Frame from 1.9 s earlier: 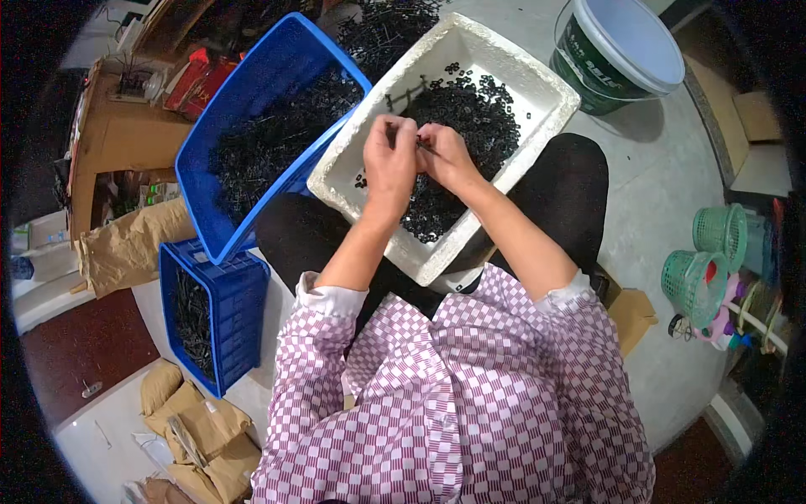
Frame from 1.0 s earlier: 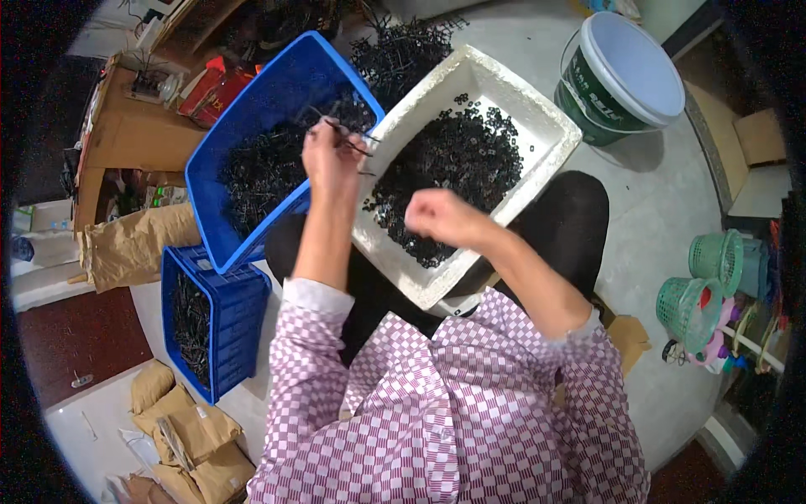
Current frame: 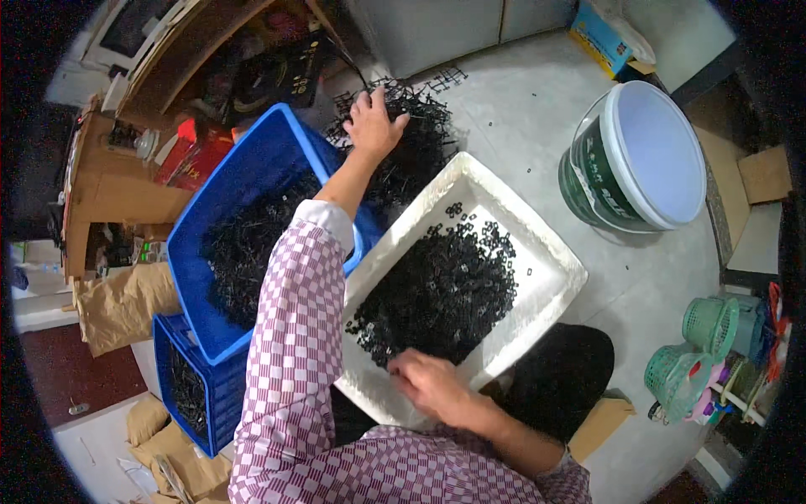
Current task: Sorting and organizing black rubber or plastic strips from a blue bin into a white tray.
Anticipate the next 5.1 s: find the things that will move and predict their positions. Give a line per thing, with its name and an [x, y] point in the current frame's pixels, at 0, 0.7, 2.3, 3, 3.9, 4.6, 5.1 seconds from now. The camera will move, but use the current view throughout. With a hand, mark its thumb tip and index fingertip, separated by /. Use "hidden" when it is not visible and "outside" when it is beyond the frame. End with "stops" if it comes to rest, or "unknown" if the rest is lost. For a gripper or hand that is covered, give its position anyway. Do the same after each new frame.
large tangled clump of black plastic sprues: hidden hidden hidden hidden [251, 254] [222, 279] [142, 294]
left hand: [401, 116]/[378, 90] [408, 172]/[408, 139] unknown
right hand: [398, 377]/[399, 370] [390, 392]/[387, 376] [418, 337]/[407, 312] [499, 242]/[493, 217] [475, 295]/[463, 266] [468, 289]/[457, 262] [461, 283]/[457, 254]

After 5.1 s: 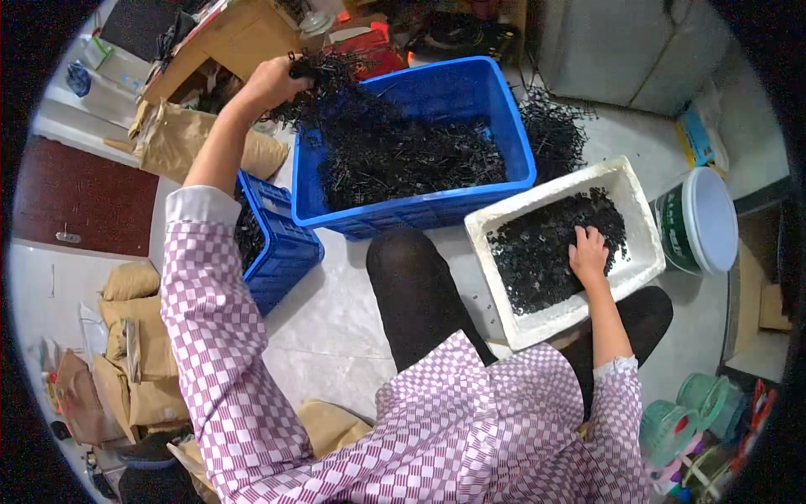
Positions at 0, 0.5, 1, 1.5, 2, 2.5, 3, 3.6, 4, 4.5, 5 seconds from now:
large tangled clump of black plastic sprues: [332, 98] [544, 99] [583, 235] [580, 242] stops
small bunch of black sprues with square clips: hidden hidden hidden hidden hidden hidden hidden hidden hidden [509, 260] [533, 240]
left hand: [306, 82]/[304, 69] [505, 43]/[479, 47] [553, 232]/[549, 239] [519, 239]/[517, 241] [534, 269]/[532, 263] [545, 281]/[542, 272] [511, 231]/[507, 234] [531, 234]/[529, 219] [514, 269]/[521, 254] [518, 275]/[515, 258] [546, 245]/[535, 248]
right hand: [573, 249]/[581, 226] [581, 202]/[608, 161] [624, 221]/[630, 214] [601, 238]/[599, 231] [571, 266]/[575, 258] [548, 249]/[551, 241] [584, 246]/[582, 242] [581, 249]/[579, 243] stops

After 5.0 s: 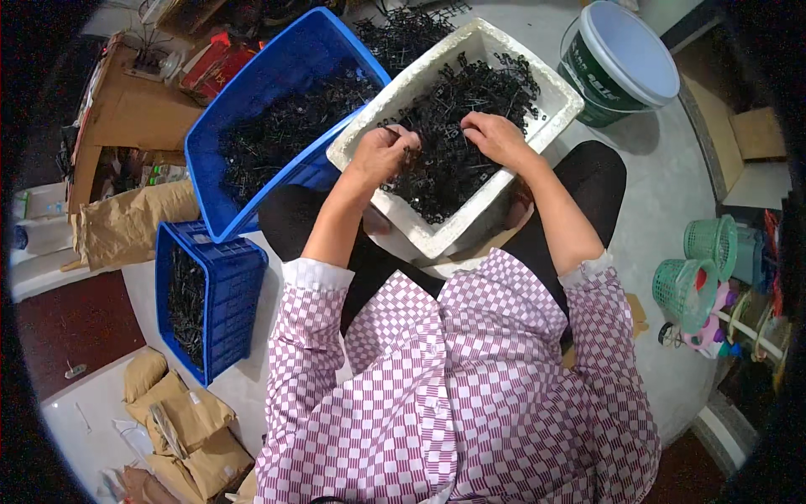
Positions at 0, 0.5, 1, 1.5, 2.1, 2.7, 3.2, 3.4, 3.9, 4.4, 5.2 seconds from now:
small bunch of black sprues with square clips: [405, 144] [446, 109] [435, 114] [418, 104] [421, 100] [398, 112] [411, 115] [421, 120] [401, 118] [429, 126] [440, 134]
left hand: [419, 141]/[414, 151] [444, 111]/[425, 97] [428, 91]/[443, 101] [395, 84]/[410, 95] [412, 87]/[427, 96] [372, 96]/[393, 100] [392, 104]/[409, 109] [397, 104]/[413, 110] [381, 105]/[397, 109] [411, 109]/[424, 117] [425, 115]/[434, 125]
right hand: [467, 132]/[467, 125] [464, 93]/[454, 95] [440, 85]/[438, 85] [460, 67]/[448, 82] [444, 67]/[438, 77] [440, 108]/[433, 119] [446, 107]/[444, 116] [461, 103]/[452, 113] [425, 130]/[422, 131] [450, 111]/[447, 112] [463, 108]/[458, 109]

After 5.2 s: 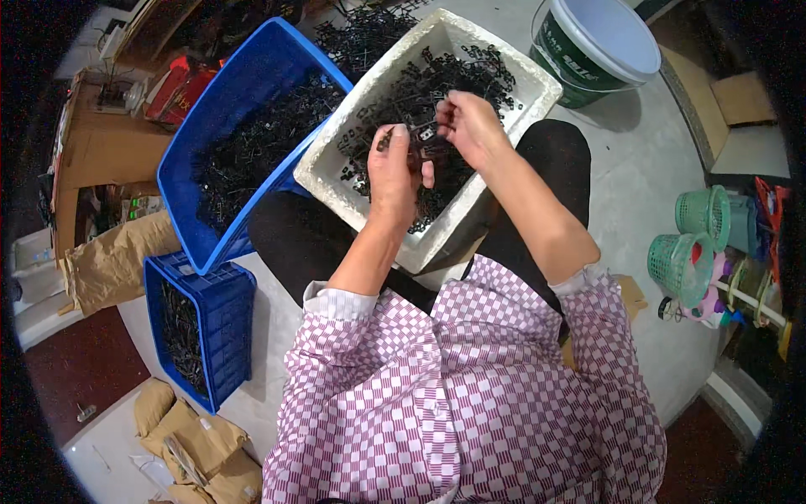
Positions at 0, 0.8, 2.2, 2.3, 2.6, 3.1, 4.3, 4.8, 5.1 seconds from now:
small bunch of black sprues with square clips: [414, 141] [384, 142] [410, 140] [410, 140] [417, 138] [406, 146] [403, 155] [401, 149] [421, 135]
left hand: [395, 123]/[406, 132] [359, 125]/[378, 131] [405, 136]/[408, 147] [405, 136]/[408, 147] [414, 137]/[415, 148] [405, 146]/[407, 158] [393, 143]/[405, 155] [399, 153]/[389, 152] [426, 142]/[401, 121]
right hand: [436, 110]/[431, 110] [414, 146]/[415, 141] [439, 93]/[433, 107] [434, 93]/[430, 107] [445, 90]/[443, 97] [428, 95]/[425, 109] [415, 120]/[410, 118] [422, 113]/[414, 120] [427, 108]/[424, 121]

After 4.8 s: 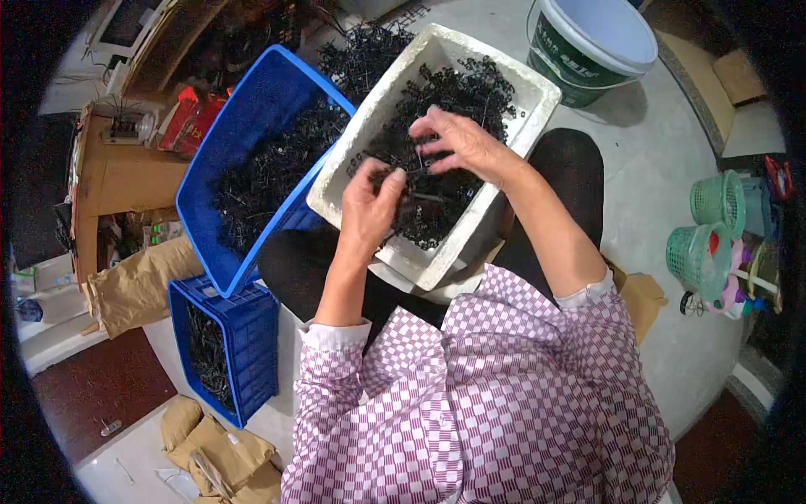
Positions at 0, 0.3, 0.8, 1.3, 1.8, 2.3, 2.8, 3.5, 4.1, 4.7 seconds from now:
small bunch of black sprues with square clips: [405, 171] [424, 156] [421, 142] [420, 145] [419, 143] [406, 128] [371, 161] [396, 163] [373, 173] [397, 168]
left hand: [404, 176]/[394, 175] [423, 169]/[398, 150] outside/[624, 441] outside/[624, 445] outside/[616, 429] [405, 158]/[417, 156] [345, 155]/[364, 151] [371, 151]/[394, 160] [345, 159]/[369, 162] [387, 153]/[406, 168]
right hand: [422, 135]/[416, 141] [427, 128]/[426, 141] [424, 120]/[423, 132] [422, 123]/[423, 135] [422, 124]/[421, 133] [441, 111]/[437, 114] [408, 138]/[397, 145] [420, 122]/[420, 129] [394, 170]/[394, 168] [412, 151]/[413, 150]

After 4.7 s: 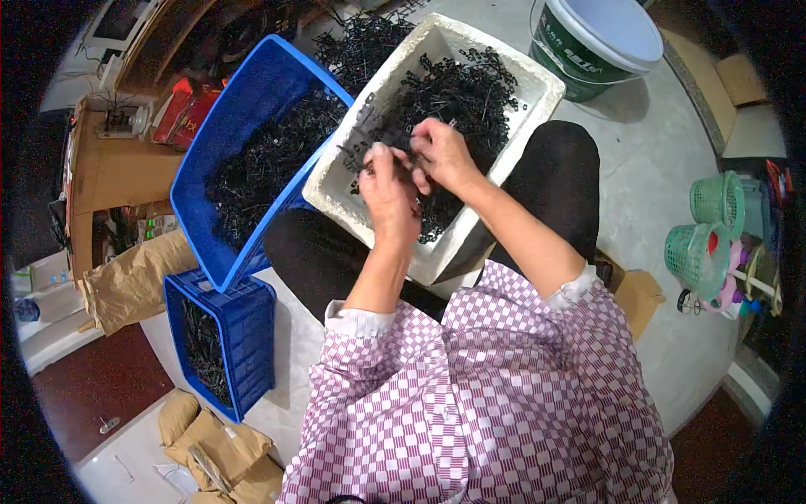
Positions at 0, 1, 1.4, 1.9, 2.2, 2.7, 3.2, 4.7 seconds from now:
small bunch of black sprues with square clips: [394, 159] [352, 162] [369, 155] [392, 169] [404, 172] [410, 176] [381, 168] [374, 177]
left hand: [384, 144]/[403, 160] [312, 145]/[336, 148] [343, 144]/[365, 152] [374, 161]/[390, 173] [397, 165]/[407, 174] [400, 152]/[406, 161] [375, 152]/[383, 159] [353, 154]/[365, 163]
right hand: [410, 141]/[411, 140] [399, 158]/[396, 166] [413, 154]/[409, 150] [406, 133]/[404, 148] [418, 109]/[407, 130] [415, 110]/[413, 125] [390, 151]/[393, 161] [390, 163]/[384, 160]

